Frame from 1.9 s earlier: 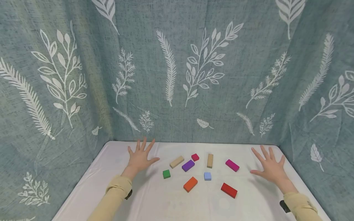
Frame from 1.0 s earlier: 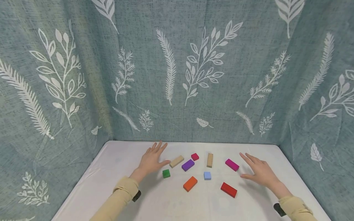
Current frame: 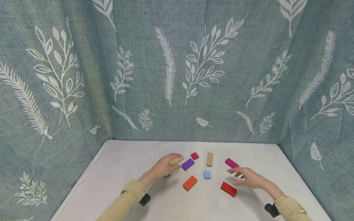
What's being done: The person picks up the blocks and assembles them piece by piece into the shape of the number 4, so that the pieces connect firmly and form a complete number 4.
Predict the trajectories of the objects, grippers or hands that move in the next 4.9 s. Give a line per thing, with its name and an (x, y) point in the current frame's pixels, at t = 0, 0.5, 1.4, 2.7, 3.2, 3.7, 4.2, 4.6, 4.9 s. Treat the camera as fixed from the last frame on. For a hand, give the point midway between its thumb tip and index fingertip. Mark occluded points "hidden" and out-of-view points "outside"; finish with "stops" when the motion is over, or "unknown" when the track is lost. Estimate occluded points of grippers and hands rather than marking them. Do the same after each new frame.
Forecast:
orange rectangular block: (190, 183) (190, 183) (190, 183) (191, 185) (191, 185) (194, 184) (195, 185) stops
left hand: (175, 159) (180, 167) (182, 179) (183, 181) (183, 182) (184, 181) (187, 181) (188, 183) (189, 184)
right hand: (221, 176) (221, 182) (219, 187) stops

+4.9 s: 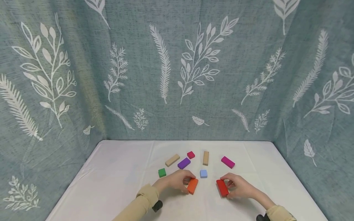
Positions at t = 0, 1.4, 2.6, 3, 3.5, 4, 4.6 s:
orange rectangular block: (192, 186) (205, 181) stops
red rectangular block: (222, 188) (226, 181) (226, 183) (226, 183) (225, 183) (224, 183) (222, 180)
left hand: (185, 183) (198, 180) (196, 181) (196, 181) (197, 181) (199, 174) (198, 174)
right hand: (214, 186) (218, 179) (218, 181) (218, 181) (217, 181) (216, 181) (214, 179)

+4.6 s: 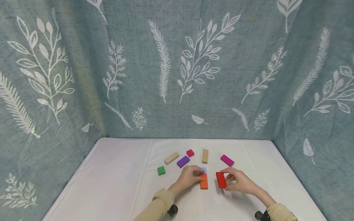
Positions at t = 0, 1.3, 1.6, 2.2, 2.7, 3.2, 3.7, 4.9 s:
red rectangular block: (221, 180) (211, 183) (208, 186) (206, 190) (206, 193) (206, 196) stops
right hand: (213, 178) (203, 182) (200, 184) (199, 189) (199, 191) (199, 193) (198, 195) (199, 189)

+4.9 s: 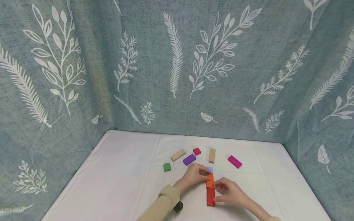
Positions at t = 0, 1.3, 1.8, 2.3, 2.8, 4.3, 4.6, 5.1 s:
right hand: (205, 188) (222, 158) (228, 153) (233, 151) (234, 154) (230, 163) stops

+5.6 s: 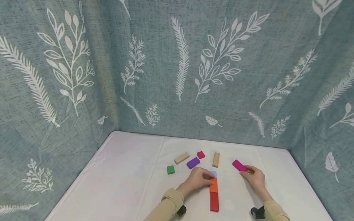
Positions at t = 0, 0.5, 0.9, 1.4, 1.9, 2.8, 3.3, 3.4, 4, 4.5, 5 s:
magenta rectangular block: (240, 166) (241, 166) (243, 164) (247, 158) (250, 153) (244, 153) (241, 154) (240, 154) (238, 156) (233, 161) (229, 166)
right hand: (234, 168) (236, 168) (237, 166) (242, 160) (244, 155) (239, 154) (235, 154) (235, 154) (232, 156) (228, 159) (224, 165)

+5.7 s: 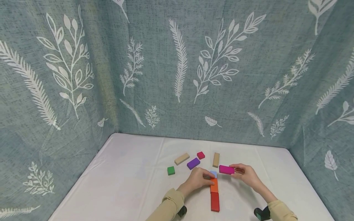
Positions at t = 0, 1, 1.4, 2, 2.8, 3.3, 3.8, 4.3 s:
magenta rectangular block: (227, 169) (225, 174) stops
right hand: (222, 169) (220, 174) (219, 175) (219, 175) (219, 175) (219, 174) (221, 169) (221, 158)

